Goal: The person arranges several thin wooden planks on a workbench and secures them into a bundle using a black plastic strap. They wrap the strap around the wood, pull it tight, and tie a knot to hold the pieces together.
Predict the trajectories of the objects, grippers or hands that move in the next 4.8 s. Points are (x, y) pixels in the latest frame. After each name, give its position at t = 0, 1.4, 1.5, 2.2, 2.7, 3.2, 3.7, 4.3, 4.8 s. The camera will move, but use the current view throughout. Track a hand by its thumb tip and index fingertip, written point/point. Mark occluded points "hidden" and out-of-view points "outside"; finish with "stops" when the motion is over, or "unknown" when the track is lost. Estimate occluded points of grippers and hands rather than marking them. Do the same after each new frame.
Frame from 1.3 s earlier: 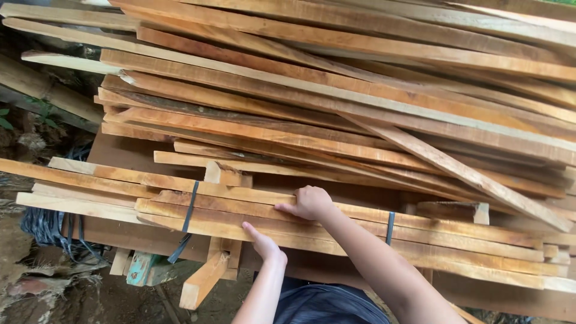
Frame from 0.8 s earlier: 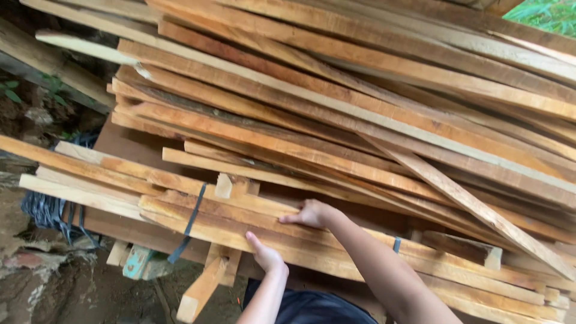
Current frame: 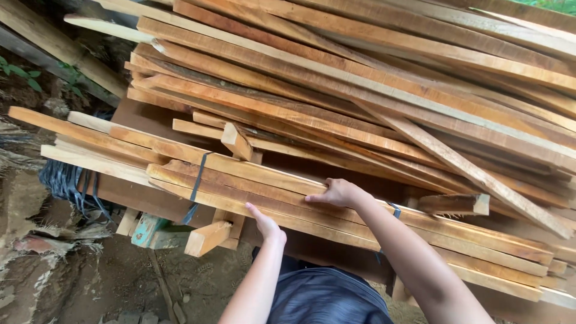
strapped bundle of thin wooden planks: (290, 206) (297, 232) (293, 232) (309, 246) (311, 244) (319, 244) (281, 233) (267, 234) (270, 237)
left hand: (246, 197)/(257, 210) (413, 227)/(405, 227) (427, 238)/(409, 238) (442, 267)/(410, 265) (450, 269)/(414, 264) (406, 270)/(410, 263) (256, 231)/(270, 238) (224, 211)/(250, 213) (228, 219)/(253, 216)
right hand: (305, 201)/(325, 192) (404, 279)/(390, 280) (409, 285)/(390, 280) (435, 270)/(409, 265) (448, 280)/(415, 266) (420, 277)/(386, 270) (273, 230)/(284, 207) (233, 209)/(243, 212) (259, 201)/(260, 217)

